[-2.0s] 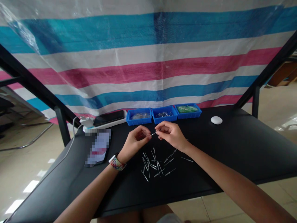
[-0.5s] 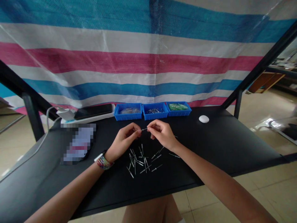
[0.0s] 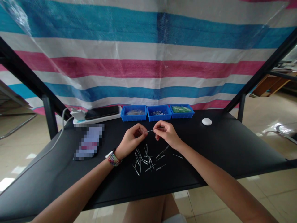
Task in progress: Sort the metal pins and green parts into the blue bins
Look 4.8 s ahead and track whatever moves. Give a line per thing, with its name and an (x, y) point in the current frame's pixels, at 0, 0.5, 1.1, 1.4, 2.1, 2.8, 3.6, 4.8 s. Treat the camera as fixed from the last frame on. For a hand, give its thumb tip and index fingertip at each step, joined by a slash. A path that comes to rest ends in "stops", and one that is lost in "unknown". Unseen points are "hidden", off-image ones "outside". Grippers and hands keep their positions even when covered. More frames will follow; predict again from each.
silver metal pin: (151, 131) (161, 113) hidden hidden hidden hidden hidden hidden
silver metal pin: hidden (147, 147) (151, 139) (150, 132) (150, 131) (149, 131) (150, 132) hidden
left hand: (150, 133)/(147, 134) (144, 141)/(150, 140) (148, 138)/(148, 139) (148, 134)/(147, 133) (148, 133)/(147, 132) (147, 133)/(145, 134) (148, 133)/(146, 138) (146, 141)/(147, 141)
right hand: (152, 130)/(155, 130) (165, 115)/(164, 113) (157, 127)/(156, 127) (153, 130)/(154, 135) (152, 131)/(154, 132) (152, 130)/(153, 131) (153, 132)/(154, 132) (163, 122)/(160, 120)

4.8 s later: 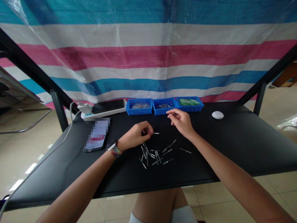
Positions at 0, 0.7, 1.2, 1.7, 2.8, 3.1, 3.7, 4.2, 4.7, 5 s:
silver metal pin: (155, 133) (154, 125) (156, 124) (155, 125) (154, 126) (164, 113) hidden hidden hidden hidden
silver metal pin: hidden hidden hidden hidden hidden hidden (144, 145) (154, 127) (156, 125) (155, 123)
left hand: (152, 135)/(153, 135) (152, 125)/(150, 128) (153, 126)/(150, 129) (153, 126)/(150, 128) (152, 128)/(150, 128) (150, 134)/(152, 133) (142, 143)/(143, 144) (152, 126)/(150, 130) (153, 126)/(151, 126) (153, 125)/(150, 126)
right hand: (169, 115)/(166, 114) (158, 126)/(159, 125) (159, 125)/(160, 124) (157, 126)/(159, 124) (156, 128)/(158, 127) (167, 114)/(169, 115) (173, 113)/(170, 112) (158, 125)/(157, 126) (158, 124)/(160, 123) (159, 124)/(159, 123)

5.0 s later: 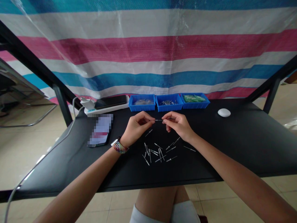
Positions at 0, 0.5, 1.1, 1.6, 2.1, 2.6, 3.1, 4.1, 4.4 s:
silver metal pin: (159, 120) (159, 121) (160, 121) (160, 122) (160, 121) (161, 119) (183, 96) hidden hidden
silver metal pin: (149, 133) (149, 133) (149, 133) (149, 133) (149, 133) hidden hidden (156, 127) (158, 125)
left hand: (156, 122)/(154, 122) (157, 123)/(154, 123) (157, 122)/(155, 125) (158, 125)/(156, 125) (158, 125)/(155, 126) (156, 126)/(155, 126) (151, 129)/(152, 130) (153, 129)/(155, 129) (156, 127)/(156, 127)
right hand: (163, 121)/(163, 120) (162, 120)/(164, 122) (163, 121)/(164, 121) (162, 123)/(165, 120) (162, 122)/(164, 120) (164, 118)/(167, 120) (185, 99)/(185, 101) (165, 120)/(163, 121) (160, 126)/(161, 129)

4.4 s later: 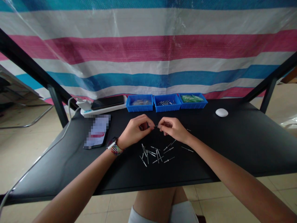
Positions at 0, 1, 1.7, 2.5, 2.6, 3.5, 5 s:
silver metal pin: hidden hidden hidden (156, 142) (156, 136) (155, 124) (155, 124)
left hand: (154, 128)/(154, 128) (152, 123)/(151, 129) (154, 126)/(151, 125) (150, 141)/(152, 143) (151, 137)/(152, 137) (153, 123)/(151, 128) (154, 126)/(150, 127)
right hand: (157, 127)/(159, 130) (158, 124)/(160, 125) (159, 122)/(162, 123) (170, 111)/(166, 111) (165, 116)/(162, 117) (157, 126)/(160, 128) (158, 125)/(159, 127)

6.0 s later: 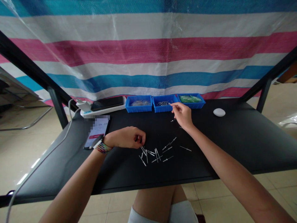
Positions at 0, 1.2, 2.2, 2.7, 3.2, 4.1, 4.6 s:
silver metal pin: (173, 121) (170, 106) hidden hidden hidden hidden hidden
silver metal pin: (143, 149) (152, 127) (156, 118) (161, 111) (163, 108) (161, 115) (159, 113)
left hand: (139, 145)/(143, 148) (148, 129)/(148, 129) (149, 117)/(146, 118) (138, 86)/(136, 91) (163, 94)/(157, 102) (161, 116)/(157, 116) (158, 113)/(157, 119)
right hand: (173, 106)/(170, 106) (174, 108)/(172, 106) (159, 119)/(161, 122) (165, 112)/(166, 114) (166, 110)/(166, 112) (162, 114)/(163, 118) (163, 114)/(162, 115)

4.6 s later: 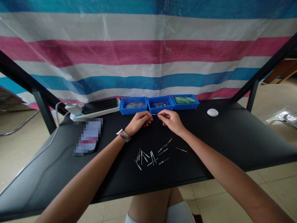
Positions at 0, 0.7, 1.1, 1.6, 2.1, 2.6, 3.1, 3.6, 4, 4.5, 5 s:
silver metal pin: (155, 115) (156, 116) (155, 115) (156, 115) (156, 115) (156, 115) (167, 104) hidden hidden hidden hidden
silver metal pin: (179, 127) (179, 127) (179, 127) (179, 127) (179, 127) (179, 127) (179, 127) (179, 127) (178, 127) (161, 120) (158, 119)
right hand: (158, 116)/(157, 117) (159, 115)/(160, 118) (159, 116)/(159, 116) (159, 116)/(160, 114) (159, 115)/(160, 115) (160, 116)/(160, 115) (169, 105)/(168, 106) (179, 124)/(180, 122) (183, 128)/(182, 126) (166, 122)/(167, 122) (161, 121)/(163, 120)

